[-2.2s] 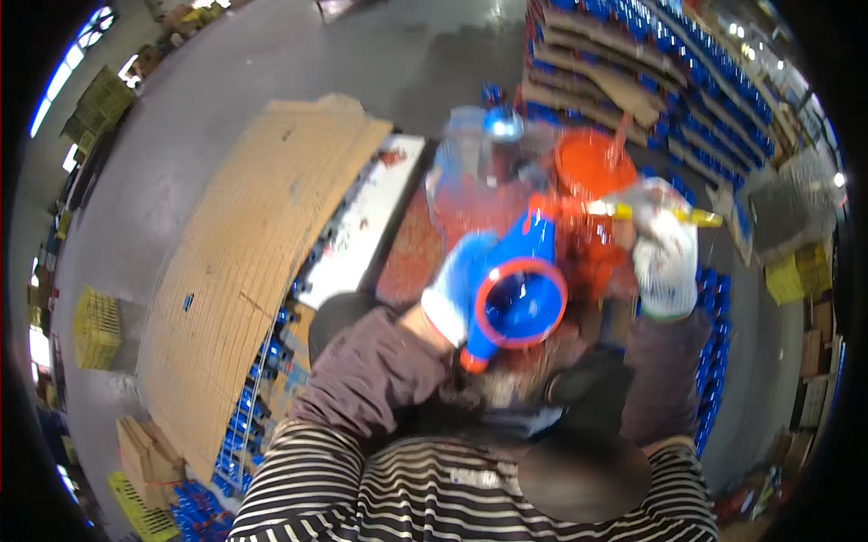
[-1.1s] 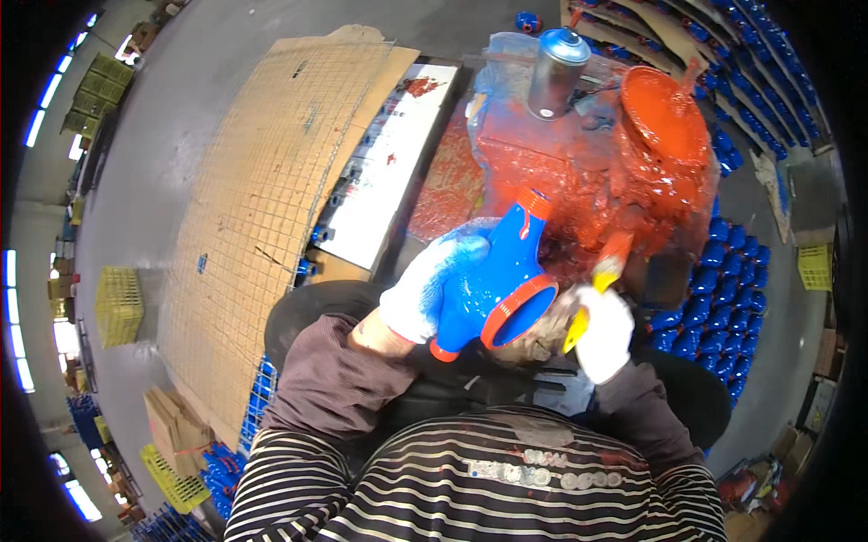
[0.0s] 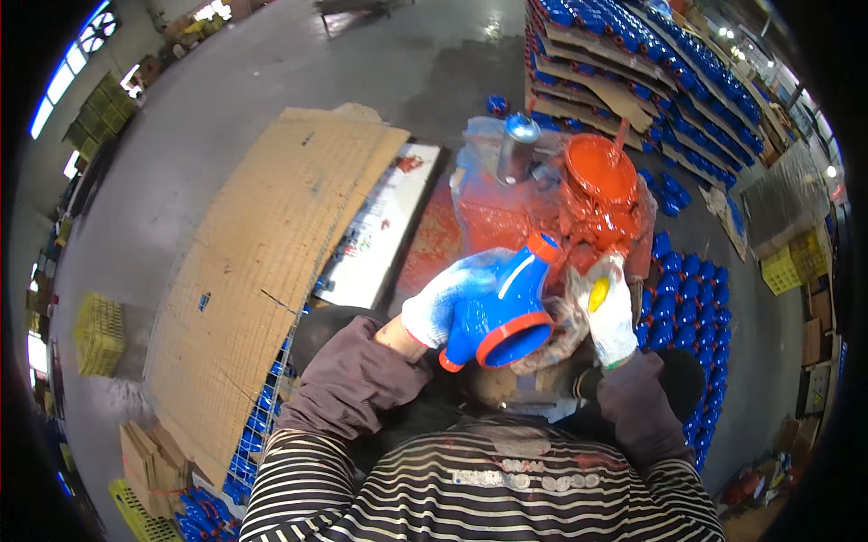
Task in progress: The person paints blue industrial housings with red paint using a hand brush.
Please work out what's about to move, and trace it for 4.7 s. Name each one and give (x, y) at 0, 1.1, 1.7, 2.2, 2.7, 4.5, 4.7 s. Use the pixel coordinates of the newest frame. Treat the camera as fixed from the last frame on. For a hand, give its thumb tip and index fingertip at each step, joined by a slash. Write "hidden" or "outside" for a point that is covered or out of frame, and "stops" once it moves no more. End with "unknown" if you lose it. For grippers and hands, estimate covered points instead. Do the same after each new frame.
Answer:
yellow-handled paint brush: (602, 285) (542, 118) (519, 110) (557, 120) (698, 224) (703, 260) (705, 259)
blue metal housing: (502, 309) (430, 146) (426, 147) (436, 150) (671, 206) hidden hidden
spray can with blue top: (517, 148) (517, 157) (495, 185) (507, 156) (516, 151) stops
paint-stained rag: (559, 332) (517, 351) stops
left hand: (494, 278)/(523, 257) (396, 135)/(418, 126) (391, 133)/(419, 122) (403, 130)/(428, 121) (637, 209)/(643, 198) (316, 403)/(300, 414) (292, 454)/(275, 472)
right hand: (584, 291)/(589, 272) (505, 140)/(528, 105) (465, 157)/(484, 104) (523, 144)/(535, 129) (646, 243)/(688, 211) (682, 242)/(701, 220) (681, 235)/(697, 211)

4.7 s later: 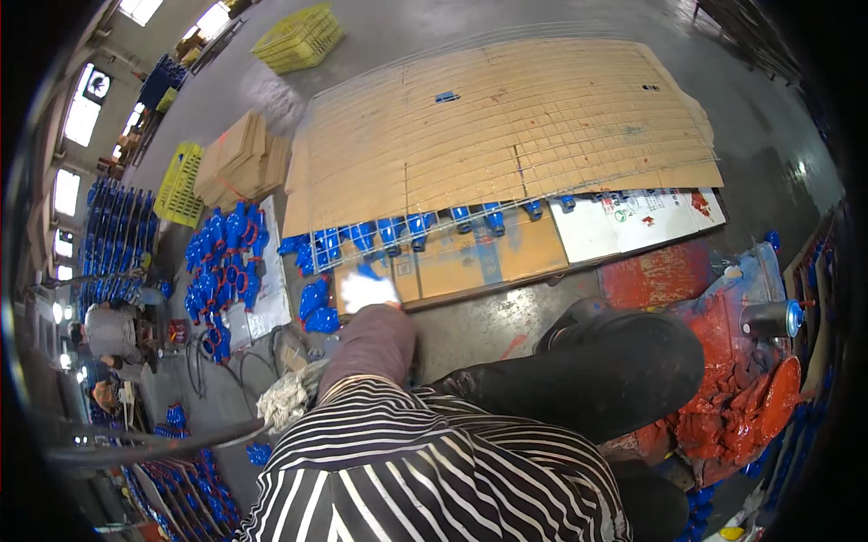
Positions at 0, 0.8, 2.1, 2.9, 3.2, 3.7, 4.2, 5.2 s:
yellow-handled paint brush: (732, 533) (761, 505) (790, 445) (768, 432) (771, 451) hidden (786, 459) (800, 443)
blue metal housing: (366, 276) (719, 302) (792, 330) (788, 335) (784, 349) (761, 422) (769, 381) (759, 416)
left hand: (381, 277)/(349, 274) (718, 345)/(755, 300) (785, 349)/(794, 318) (781, 328)/(781, 316) (766, 389)/(783, 325) (738, 433)/(780, 396) (774, 377)/(769, 372) (733, 427)/(780, 385)

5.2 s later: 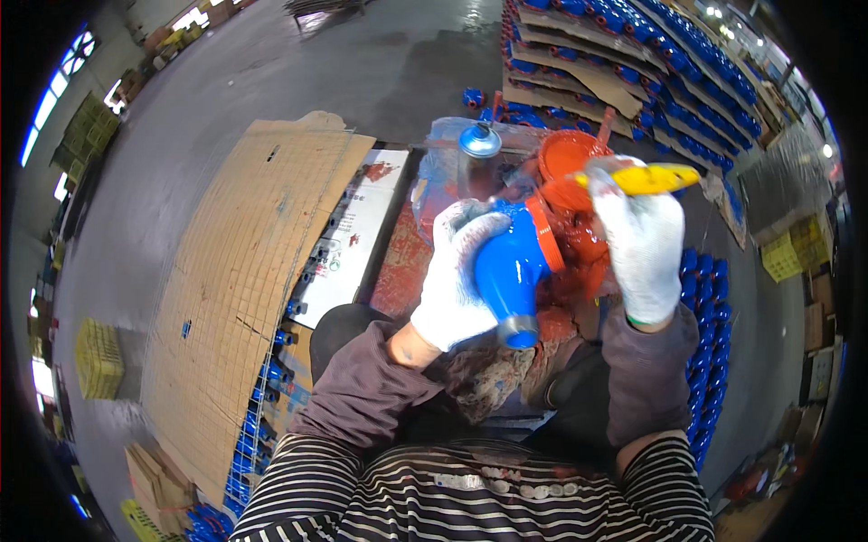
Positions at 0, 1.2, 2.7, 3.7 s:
yellow-handled paint brush: (617, 180) (601, 213) (588, 193) (631, 209)
blue metal housing: (515, 263) (519, 262) (520, 273) (524, 297)
left hand: (528, 288)/(499, 215) (514, 289)/(513, 227) (525, 305)/(523, 245) (491, 250)/(532, 255)
right hand: (599, 186)/(598, 170) (586, 226)/(588, 213) (571, 207)/(574, 200) (647, 207)/(632, 196)

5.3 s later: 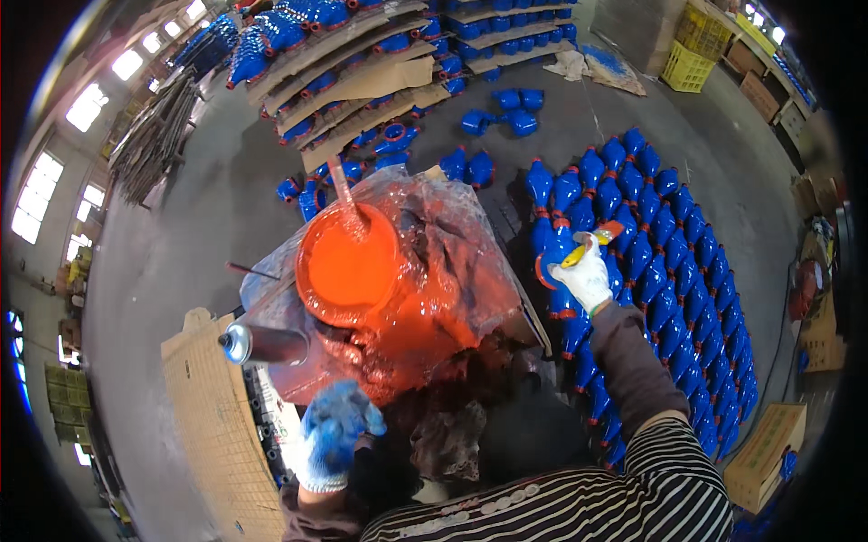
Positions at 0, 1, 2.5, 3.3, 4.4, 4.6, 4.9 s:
yellow-handled paint brush: (591, 244) (584, 230) (268, 486) (233, 466) (370, 283) (296, 373) (298, 476)
blue metal housing: hidden hidden (246, 511) (254, 448) (254, 433) (313, 453) (326, 438)
left hand: (330, 429)/(349, 387) (260, 484)/(262, 477) (253, 525)/(213, 526) (216, 432)/(229, 412) (290, 461)/(239, 408) (345, 456)/(262, 433) (359, 450)/(283, 420)
right hand: (551, 267)/(577, 237) (565, 235)/(569, 212) (245, 476)/(244, 465) (238, 499)/(236, 430) (365, 305)/(354, 277) (285, 388)/(279, 357) (287, 481)/(282, 454)

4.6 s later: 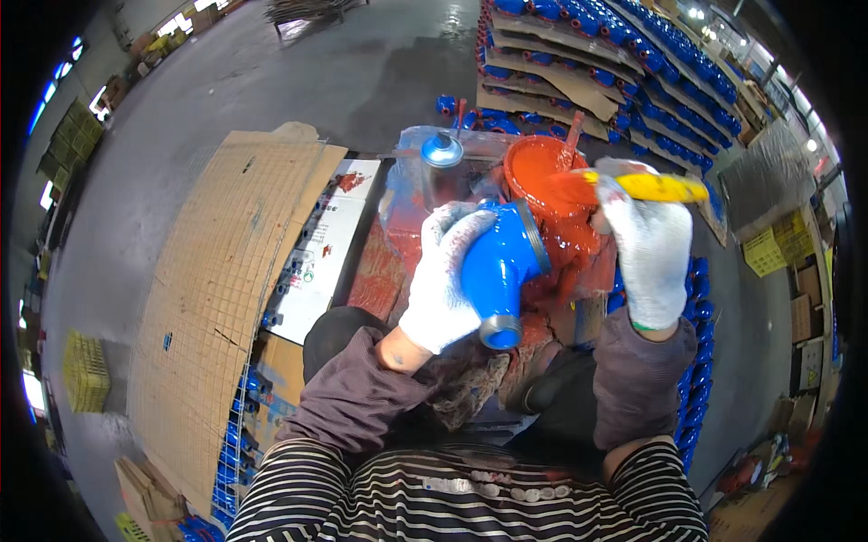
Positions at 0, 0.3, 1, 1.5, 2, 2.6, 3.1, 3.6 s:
yellow-handled paint brush: (627, 186) (613, 233) (607, 227) (618, 221) (623, 223) (575, 204) (585, 236) (617, 219)
blue metal housing: (502, 264) (514, 261) (486, 250) (472, 239) (456, 242) (501, 278) (494, 273) (494, 295)
left hand: (512, 288)/(484, 214) (520, 293)/(498, 221) (436, 228)/(506, 232) (440, 231)/(482, 221) (400, 210)/(458, 197) (488, 302)/(496, 247) (494, 301)/(484, 242) (488, 272)/(511, 258)
right hand: (605, 188)/(605, 172) (578, 239)/(583, 220) (644, 237)/(629, 207) (625, 226)/(619, 197) (643, 232)/(648, 199) (560, 216)/(570, 217) (567, 236)/(570, 230) (622, 228)/(618, 209)

